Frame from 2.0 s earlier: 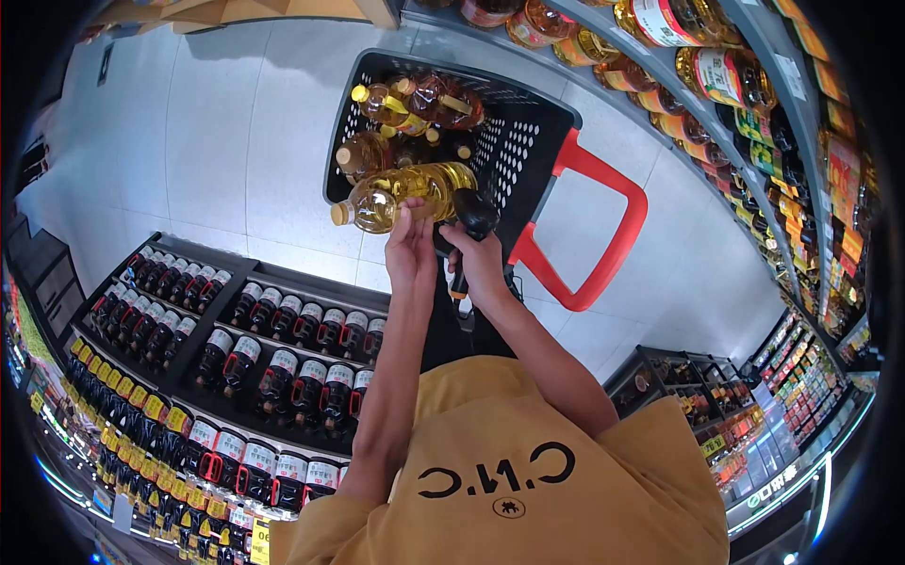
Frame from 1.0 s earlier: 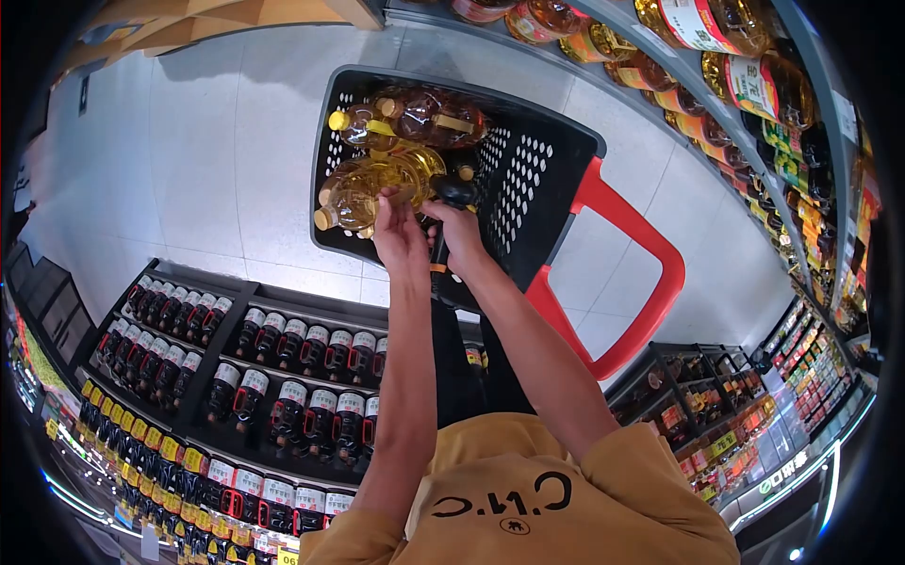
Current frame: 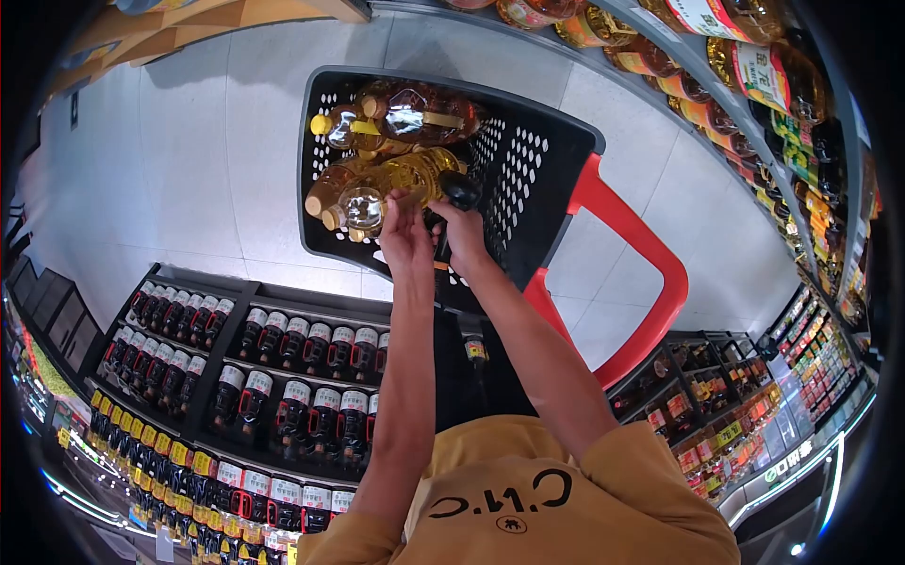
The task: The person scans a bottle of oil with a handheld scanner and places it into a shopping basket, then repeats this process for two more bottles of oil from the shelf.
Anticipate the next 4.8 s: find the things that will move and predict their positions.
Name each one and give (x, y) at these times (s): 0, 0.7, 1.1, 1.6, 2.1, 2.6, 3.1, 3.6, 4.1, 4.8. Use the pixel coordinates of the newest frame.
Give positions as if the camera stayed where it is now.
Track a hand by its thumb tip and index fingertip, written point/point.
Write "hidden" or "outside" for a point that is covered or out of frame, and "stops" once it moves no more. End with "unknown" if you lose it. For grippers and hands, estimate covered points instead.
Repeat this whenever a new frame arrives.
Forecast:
yellow oil bottle with tan cap: (394, 189) (402, 185) (403, 181) (406, 180) (403, 180) (400, 179) (399, 176) (399, 175) (400, 168) (398, 167)
left hand: (385, 203)/(396, 191) (401, 195)/(412, 186) (398, 188)/(410, 181) (396, 188)/(407, 183) (395, 184)/(402, 180) (393, 182)/(400, 178) (388, 177)/(396, 175) (383, 173)/(390, 171) (381, 167)/(388, 166) (375, 164)/(383, 162)

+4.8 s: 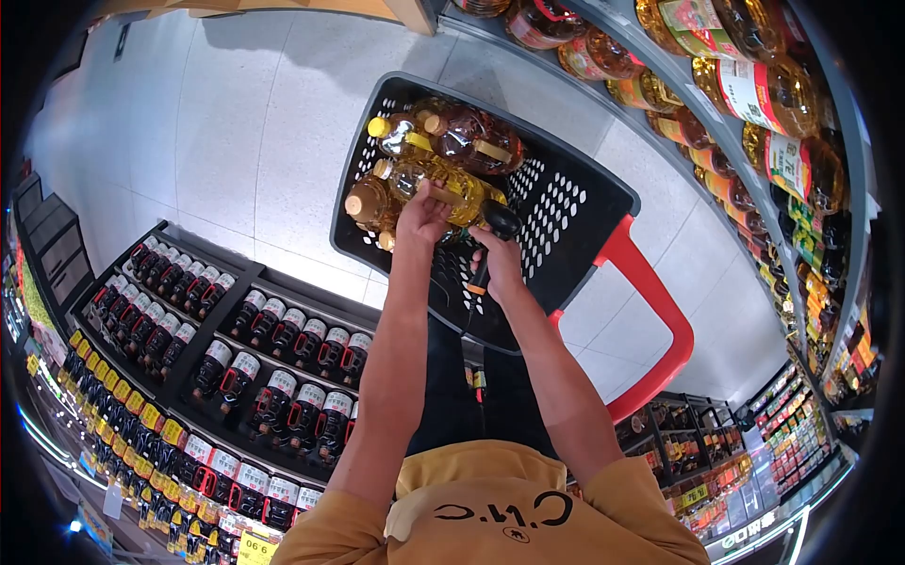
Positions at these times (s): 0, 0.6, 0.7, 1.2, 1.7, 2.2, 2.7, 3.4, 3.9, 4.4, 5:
black handheld barcode scanner: (498, 227) (502, 239) (500, 240) (495, 254) (491, 303) (542, 433) (648, 475) (735, 423) (768, 387) (797, 353) (803, 353)
left hand: (421, 179)/(429, 179) (422, 180)/(431, 180) (422, 179)/(431, 179) (425, 191)/(432, 190) (415, 252)/(423, 242) (481, 363)/(487, 353) (632, 409)/(615, 387) (674, 348)/(661, 339) (666, 351)/(655, 349) (668, 344)/(648, 341) (676, 334)/(650, 329)
right hand: (472, 229)/(484, 230) (477, 237)/(487, 240) (477, 239)/(487, 241) (470, 254)/(480, 257) (463, 302)/(473, 301) (519, 451)/(518, 435) (626, 486)/(625, 475) (716, 432)/(718, 426) (749, 404)/(750, 392) (779, 372)/(778, 363) (783, 379)/(780, 364)

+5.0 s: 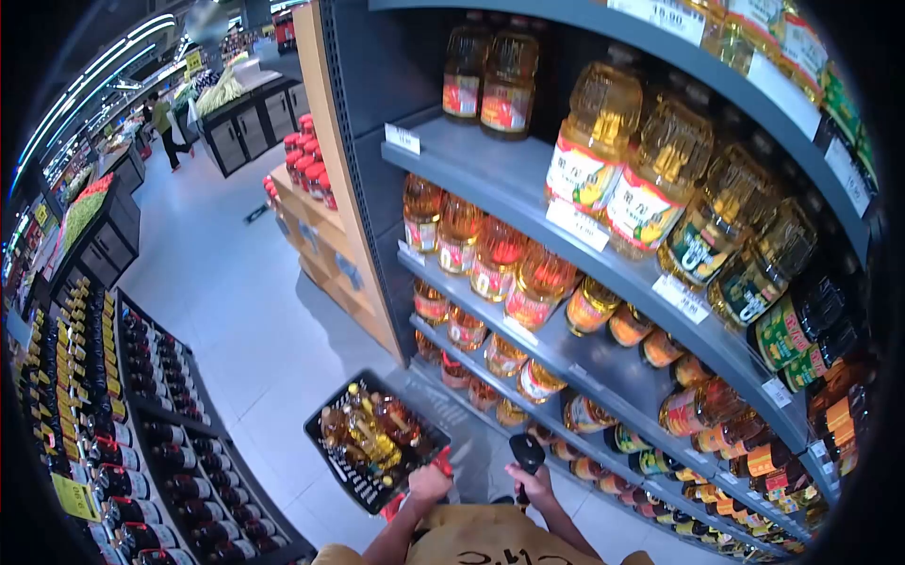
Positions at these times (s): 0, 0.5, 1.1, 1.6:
black handheld barcode scanner: (526, 456) (506, 449) (527, 460) (528, 458)
left hand: (450, 474)/(438, 476) (444, 472)/(435, 476) (440, 478)/(429, 483) (422, 472)/(417, 475)
right hand: (510, 469)/(513, 470) (491, 462)/(494, 462) (512, 473)/(514, 469) (516, 472)/(517, 469)

